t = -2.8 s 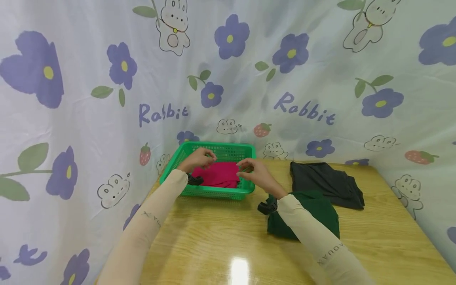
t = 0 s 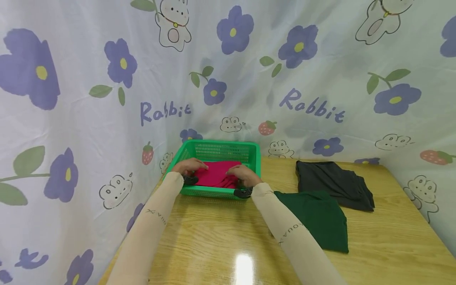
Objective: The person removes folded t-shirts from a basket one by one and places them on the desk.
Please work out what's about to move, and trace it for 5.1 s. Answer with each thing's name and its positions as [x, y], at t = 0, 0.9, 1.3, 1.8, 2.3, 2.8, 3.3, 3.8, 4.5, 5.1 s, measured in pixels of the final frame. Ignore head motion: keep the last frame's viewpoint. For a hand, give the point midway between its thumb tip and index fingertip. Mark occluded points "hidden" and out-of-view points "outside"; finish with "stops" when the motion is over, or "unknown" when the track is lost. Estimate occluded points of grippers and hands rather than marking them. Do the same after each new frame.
folded pink t-shirt: [217, 174] [215, 173] [215, 172] [215, 171] [218, 171] [227, 171] [236, 172] [247, 174] [261, 179] [273, 184]
left hand: [199, 167] [198, 168] [197, 166] [197, 164] [201, 163] [208, 163] [215, 164] [225, 166] [238, 171] [250, 176]
right hand: [218, 174] [216, 173] [217, 172] [220, 170] [225, 168] [235, 167] [245, 169] [257, 172] [272, 177] [285, 181]

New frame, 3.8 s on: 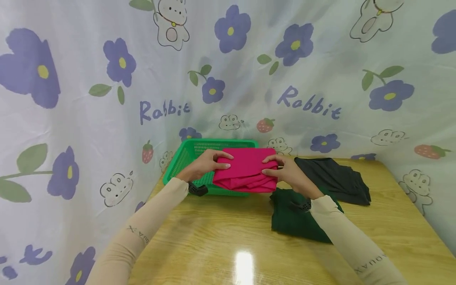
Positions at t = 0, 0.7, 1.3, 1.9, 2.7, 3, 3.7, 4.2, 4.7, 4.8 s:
folded pink t-shirt: [246, 169] [260, 174] [271, 179] [288, 185] [313, 194] [322, 197] [342, 204] [355, 208] [366, 215] [367, 215]
left hand: [224, 163] [238, 167] [249, 172] [265, 177] [290, 187] [298, 190] [316, 197] [329, 203] [341, 211] [342, 212]
right hand: [256, 168] [271, 173] [283, 177] [300, 183] [325, 192] [332, 195] [349, 201] [363, 203] [373, 208] [375, 209]

